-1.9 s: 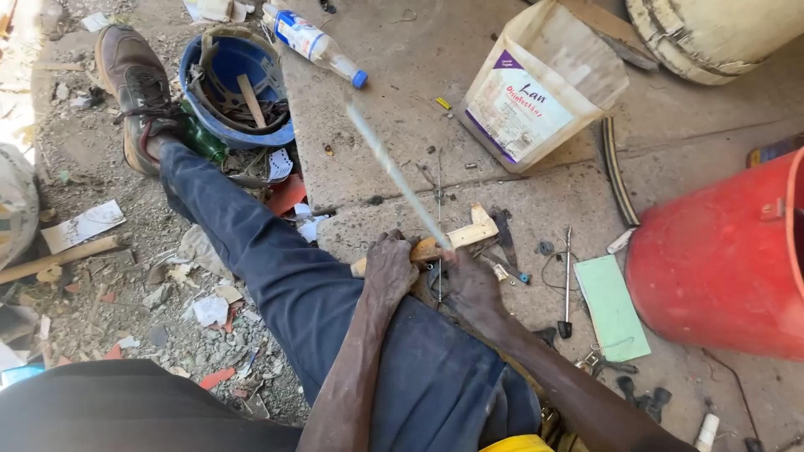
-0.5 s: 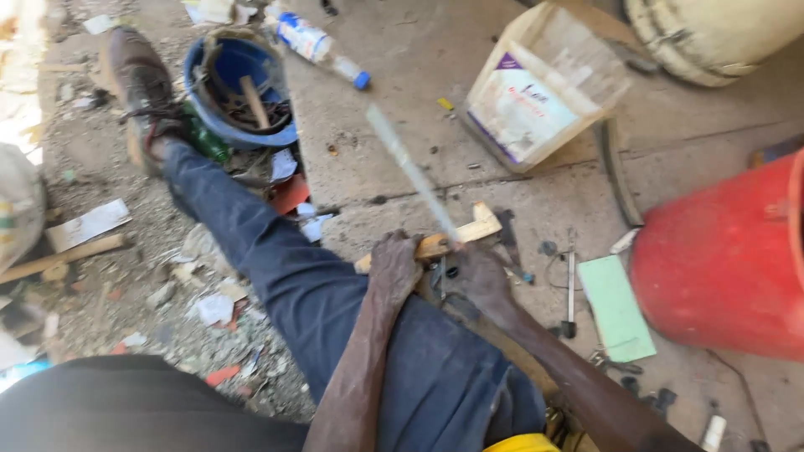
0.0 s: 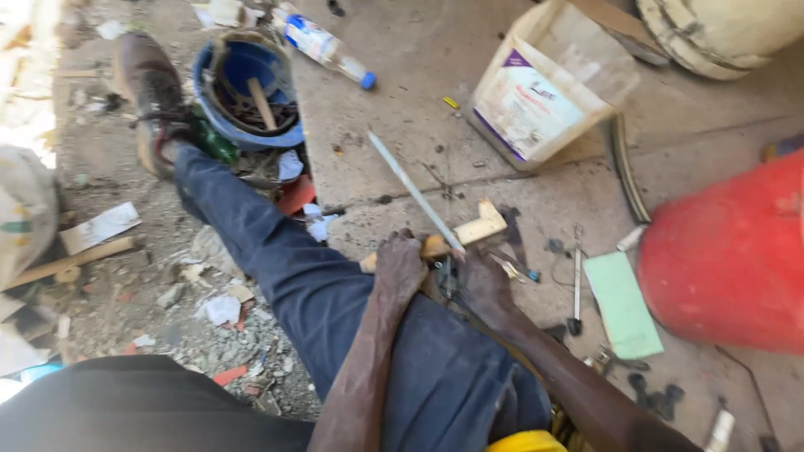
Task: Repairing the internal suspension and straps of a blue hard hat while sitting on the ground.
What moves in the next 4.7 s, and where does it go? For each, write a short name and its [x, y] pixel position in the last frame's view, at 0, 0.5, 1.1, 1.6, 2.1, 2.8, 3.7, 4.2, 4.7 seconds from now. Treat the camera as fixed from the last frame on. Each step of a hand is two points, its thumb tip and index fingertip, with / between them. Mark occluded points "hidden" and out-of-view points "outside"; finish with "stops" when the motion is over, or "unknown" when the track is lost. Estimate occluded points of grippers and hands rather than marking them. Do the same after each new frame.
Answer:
long grey metal rod: [425, 207] [415, 175] [422, 170] [449, 191] [412, 178] [401, 185] [405, 162] [424, 158] [417, 183]
pale L-shaped wood piece: [452, 239] [441, 239] [449, 237] [453, 228] [430, 227] [425, 228] [427, 228] [429, 224] [428, 231]
orange-brown wooden handle: [410, 252] [402, 253] [406, 251] [413, 240] [395, 231] stops
left hand: [421, 261]/[425, 241] [413, 258]/[419, 239] [418, 254]/[424, 234] [407, 248]/[407, 236] [387, 237]/[388, 225] [402, 245]/[394, 225] [401, 245]/[394, 227] [392, 244]/[395, 225] [393, 244]/[396, 225]
right hand: [454, 262]/[460, 264] [450, 243]/[460, 261] [455, 243]/[462, 255] [469, 250]/[470, 266] [442, 224]/[451, 243] [434, 229]/[439, 245] [439, 224]/[441, 236] [456, 232]/[455, 236] [442, 224]/[452, 240]

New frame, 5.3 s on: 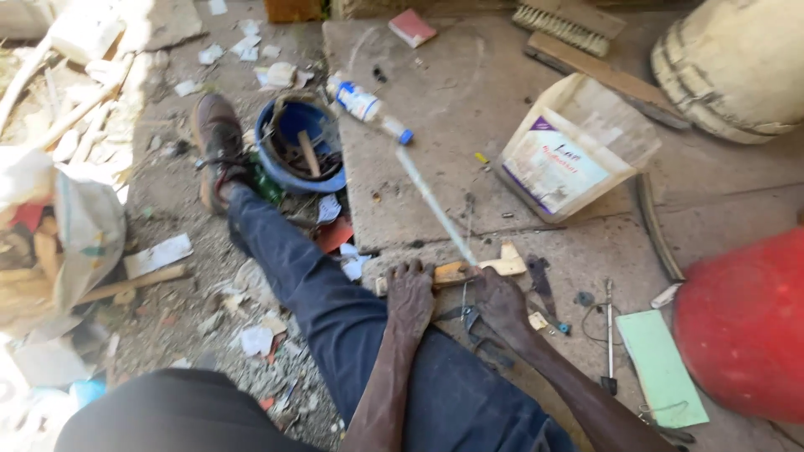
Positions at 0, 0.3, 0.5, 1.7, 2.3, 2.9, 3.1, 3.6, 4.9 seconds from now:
long grey metal rod: [446, 223] [431, 214] [450, 230] [474, 232] [476, 227] [456, 231] [474, 244] [548, 268] [535, 266]
pale L-shaped wood piece: [462, 275] [463, 267] [460, 271] [460, 276] [463, 275] [461, 277] [466, 273] [462, 274] [494, 292]
orange-brown wooden handle: [430, 276] [430, 269] [427, 273] [425, 279] [428, 277] [426, 280] [432, 274] [430, 276] [448, 309]
left hand: [433, 286]/[431, 269] [436, 284]/[433, 266] [437, 285]/[432, 268] [430, 293]/[430, 271] [424, 296]/[431, 273] [434, 290]/[430, 273] [432, 290]/[432, 269] [419, 293]/[414, 269] [282, 177]/[282, 188]
right hand: [476, 276]/[482, 283] [463, 275]/[468, 286] [475, 273]/[482, 286] [501, 290]/[492, 313] [512, 296]/[502, 307] [483, 294]/[488, 308] [494, 292]/[498, 310] [573, 325]/[580, 332] [519, 341]/[520, 324]

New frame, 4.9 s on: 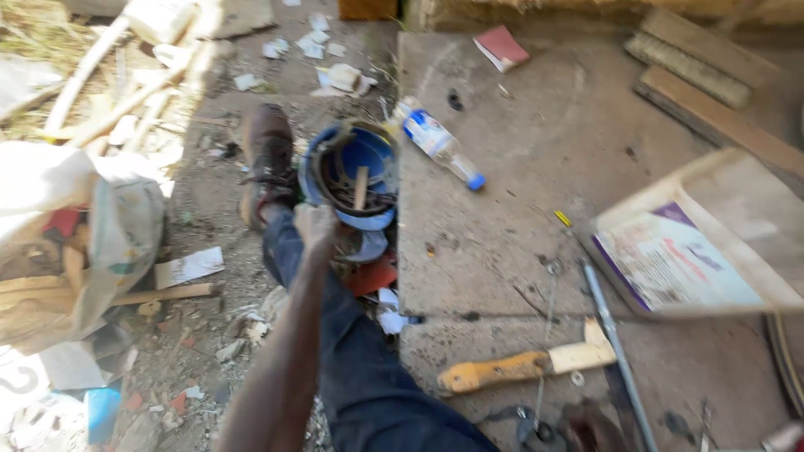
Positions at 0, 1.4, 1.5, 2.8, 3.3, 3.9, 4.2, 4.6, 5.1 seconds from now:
blue hard hat: [349, 176] [296, 163] [289, 153] [533, 319] [510, 311] [511, 311] [497, 316] stops
long grey metal rod: [618, 358] [618, 358] [618, 358] [674, 425] outside outside stops
screwdriver with black handle: outside outside outside outside outside outside outside outside [541, 432]
pale L-shaped wood piece: [553, 362] [521, 390] [522, 393] outside stops
orange-brown wooden handle: [495, 372] [472, 355] [475, 356] [720, 411] stops
left hand: [325, 203]/[324, 213] [256, 191]/[256, 199] [252, 187]/[253, 202] [436, 325]/[428, 354] [416, 325]/[419, 354] [445, 340]/[433, 341] [430, 346]/[426, 349] [429, 363]/[424, 363] [432, 364]/[426, 366]
right hand: [578, 430]/[581, 409] [496, 389]/[490, 350] [499, 395]/[494, 356] [641, 443]/[653, 424] outside outside outside outside outside/[541, 426]

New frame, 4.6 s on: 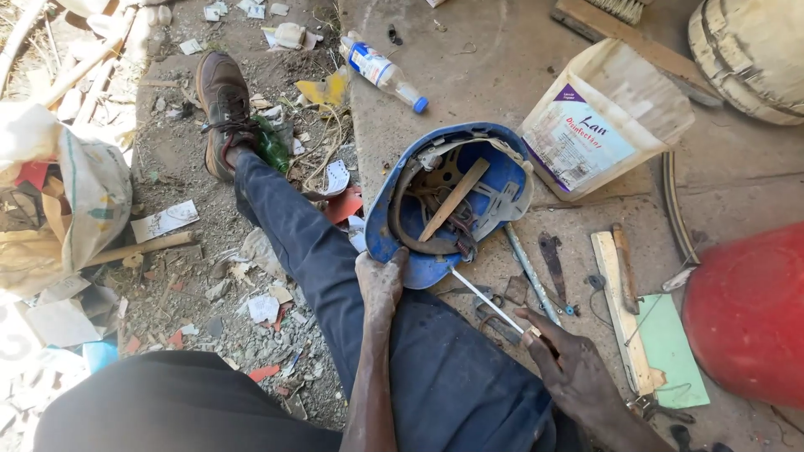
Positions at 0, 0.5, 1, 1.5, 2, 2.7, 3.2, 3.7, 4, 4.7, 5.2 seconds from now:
blue hard hat: [450, 203] [452, 210] [456, 206] [465, 226] [450, 214] [442, 230] [449, 224] [470, 212] [463, 204] [469, 209] [486, 234]
screwdriver with black handle: [509, 320] [495, 299] [468, 295] [526, 308] [542, 285] [569, 200] [545, 183] [561, 166] [566, 167] [603, 230] [607, 226]
left hand: [399, 256]/[396, 259] [403, 258]/[398, 263] [409, 262]/[406, 263] [406, 267]/[402, 273] [391, 223]/[365, 203] [438, 190]/[437, 178] [449, 199]/[452, 193] [480, 203]/[490, 173] [477, 211]/[474, 176] [513, 175]/[490, 174] [513, 211]/[515, 210]
right hand: [528, 338]/[516, 316] [515, 304]/[493, 290] [477, 306]/[466, 290] [541, 323]/[529, 306] [561, 305]/[556, 288] [594, 217]/[586, 197] [557, 201]/[548, 190] [551, 184]/[572, 182] [570, 178]/[574, 172] [609, 250]/[605, 243] [614, 242]/[602, 229]

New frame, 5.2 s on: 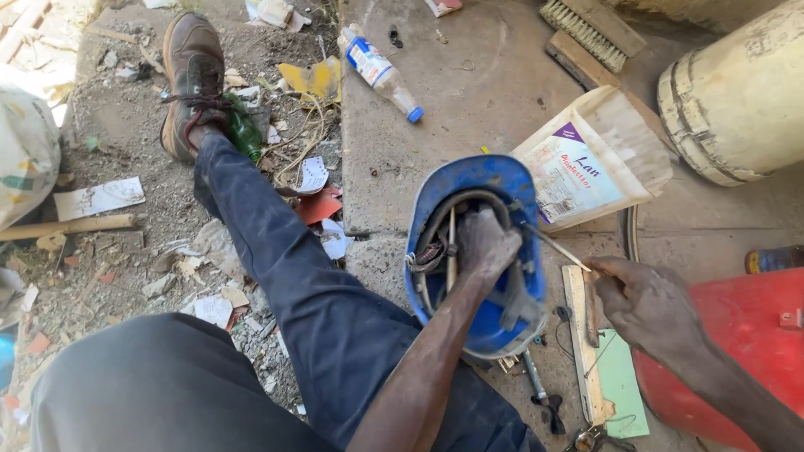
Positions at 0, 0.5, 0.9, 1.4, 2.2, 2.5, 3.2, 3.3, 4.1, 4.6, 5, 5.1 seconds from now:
blue hard hat: [475, 255] [457, 247] [457, 246] [459, 254] [457, 260] [450, 254] [478, 266] [475, 267] [477, 287] [480, 290] stops
screwdriver with black handle: [578, 261] [559, 236] [538, 252] [532, 251] [522, 272] [509, 294] [593, 303] [590, 296] [586, 313] [579, 307] [584, 348] [582, 350]
left hand: [505, 237]/[505, 236] [496, 217]/[485, 218] [510, 218]/[485, 220] [512, 222]/[489, 225] [522, 231]/[495, 247] [538, 240]/[503, 263] [545, 267]/[521, 276] [548, 269]/[522, 275] [517, 302]/[509, 296] [524, 305]/[509, 303] [515, 303]/[509, 309] [514, 304]/[510, 302]
right hand: [601, 282]/[589, 267] [581, 253]/[565, 244] [558, 274]/[541, 250] [546, 260]/[538, 252] [531, 288]/[530, 324] [515, 314]/[505, 334] [619, 332]/[603, 304] [621, 326]/[604, 299] [613, 326]/[603, 330] [604, 334]/[592, 327] [607, 369]/[594, 358] [607, 372]/[594, 360]

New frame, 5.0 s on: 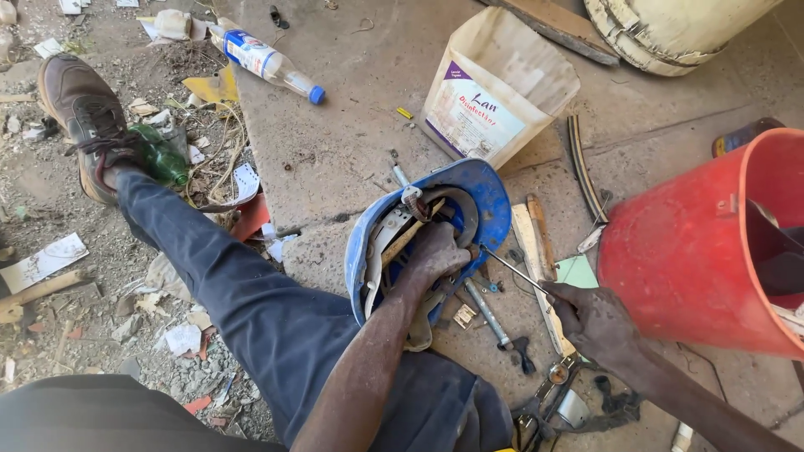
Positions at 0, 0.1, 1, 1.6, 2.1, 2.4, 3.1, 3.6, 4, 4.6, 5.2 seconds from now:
blue hard hat: [425, 251] [425, 252] [424, 243] [420, 242] [410, 230] [362, 227] [366, 230] [355, 225] [319, 210] [297, 230] [299, 232]
screwdriver with black handle: [533, 282] [533, 285] [528, 269] [520, 244] [520, 241] [474, 197] [461, 225] [432, 213] [410, 224] [417, 214] [402, 205]
left hand: [458, 256]/[454, 263] [457, 257]/[456, 256] [461, 251]/[459, 247] [472, 244]/[457, 244] [447, 230]/[447, 231] [414, 195]/[410, 203] [410, 193]/[412, 207] [375, 167]/[382, 187] [358, 162]/[362, 180] [310, 164]/[321, 185] [297, 161]/[309, 184]
right hand: [557, 298]/[545, 290] [559, 300]/[547, 292] [553, 283]/[542, 283] [544, 259]/[543, 269] [537, 250]/[530, 245] [501, 208]/[488, 196] [483, 255]/[473, 239] [442, 228]/[447, 233] [418, 248]/[410, 241] [454, 233]/[430, 217] [430, 235]/[426, 219]

